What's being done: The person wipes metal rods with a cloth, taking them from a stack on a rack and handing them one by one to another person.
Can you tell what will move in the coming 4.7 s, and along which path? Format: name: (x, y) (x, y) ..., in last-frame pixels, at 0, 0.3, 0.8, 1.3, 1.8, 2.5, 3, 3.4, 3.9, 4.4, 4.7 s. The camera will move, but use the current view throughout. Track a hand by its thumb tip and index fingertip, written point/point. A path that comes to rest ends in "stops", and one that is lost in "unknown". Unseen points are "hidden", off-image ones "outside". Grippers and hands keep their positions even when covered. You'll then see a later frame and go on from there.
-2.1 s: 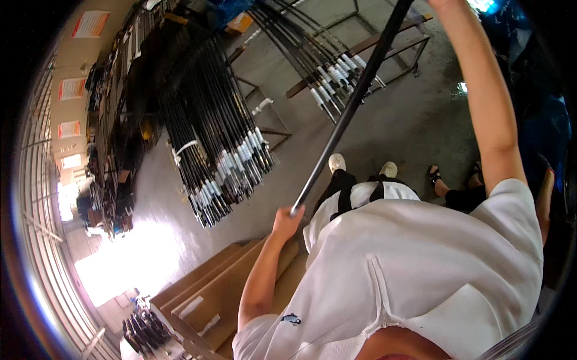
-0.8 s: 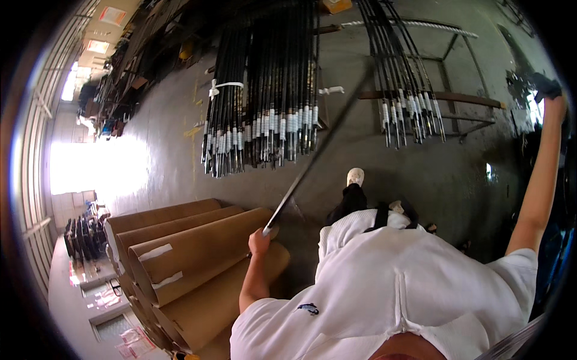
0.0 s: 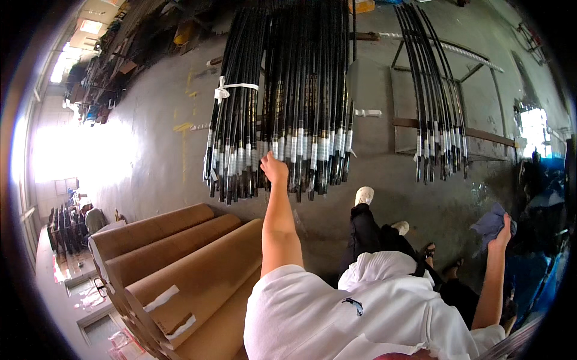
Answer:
grey-blue cloth: (490, 225) (476, 231) (480, 215) (487, 237) (455, 276) (463, 276) (501, 241) (532, 212) hidden (547, 227) (498, 227)
black rod with white band: hidden hidden hidden hidden hidden (549, 211) (534, 210) (512, 200) (520, 229) (522, 215) (514, 197)
left hand: (277, 159)/(270, 154) (279, 157)/(269, 154) (399, 178)/(410, 186) (472, 279)/(478, 259) (492, 292)/(488, 288) (520, 255)/(517, 255) (469, 245)/(471, 231) (379, 236)/(369, 233) (312, 265)/(300, 264) (439, 243)/(426, 246) (434, 234)/(429, 226)
right hand: (508, 213)/(503, 211) (493, 220)/(488, 220) (467, 224)/(471, 216) (492, 235)/(480, 228) (465, 272)/(461, 266) (468, 277)/(465, 275) (521, 227)/(509, 225) (549, 200)/(540, 203) unknown

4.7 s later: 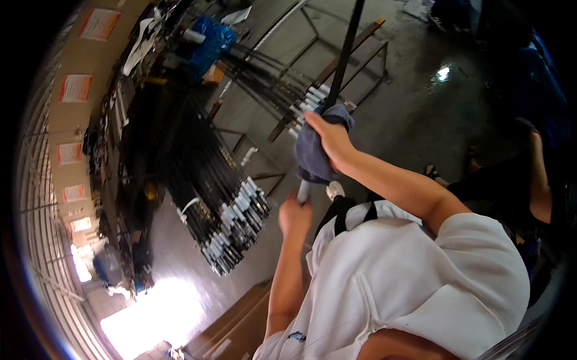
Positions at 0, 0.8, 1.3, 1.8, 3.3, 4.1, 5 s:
grey-blue cloth: (317, 146) (384, 42) (394, 131) (390, 159) (379, 172) (405, 184) (433, 207)
black rod with white band: (334, 90) (227, 185) (207, 189) hidden hidden hidden hidden
left hand: (304, 200)/(299, 199) (270, 279)/(269, 286) (243, 227)/(244, 232) (242, 217)/(235, 219) (356, 165)/(355, 161) (349, 152)/(351, 153) (501, 143)/(509, 151)
right hand: (311, 107)/(311, 124) (385, 10)/(380, 17) (384, 99)/(384, 107) (388, 133)/(388, 139) (400, 180)/(390, 176) (417, 189)/(406, 175) (441, 209)/(438, 196)

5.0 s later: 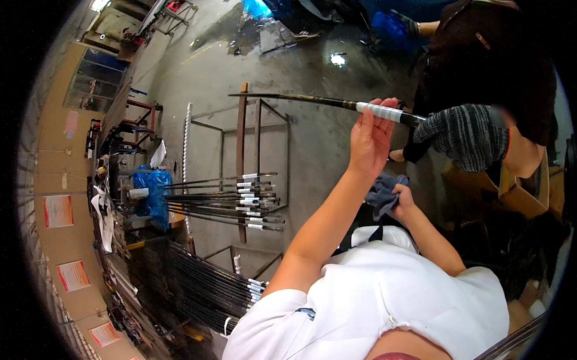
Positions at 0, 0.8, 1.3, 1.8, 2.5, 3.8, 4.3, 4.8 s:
grey-blue cloth: (384, 193) (270, 191) (281, 223) (237, 237) (197, 94) (234, 125) (239, 66) (311, 177)
black rod with white band: (316, 100) (174, 187) (176, 192) (218, 172) (254, 200) (268, 209) (239, 242) (204, 224)
left hand: (357, 110)/(378, 101) (264, 199)/(262, 199) (244, 217)/(250, 208) (268, 237)/(258, 238) (331, 330)/(331, 337) (307, 290)/(304, 296) (306, 290)/(299, 295) (268, 248)/(268, 252)
right hand: (392, 189)/(381, 182) (279, 219)/(270, 204) (259, 215)/(258, 216) (225, 216)/(232, 216) (177, 75)/(179, 92) (212, 104)/(216, 120) (225, 49)/(229, 54) (297, 159)/(299, 164)

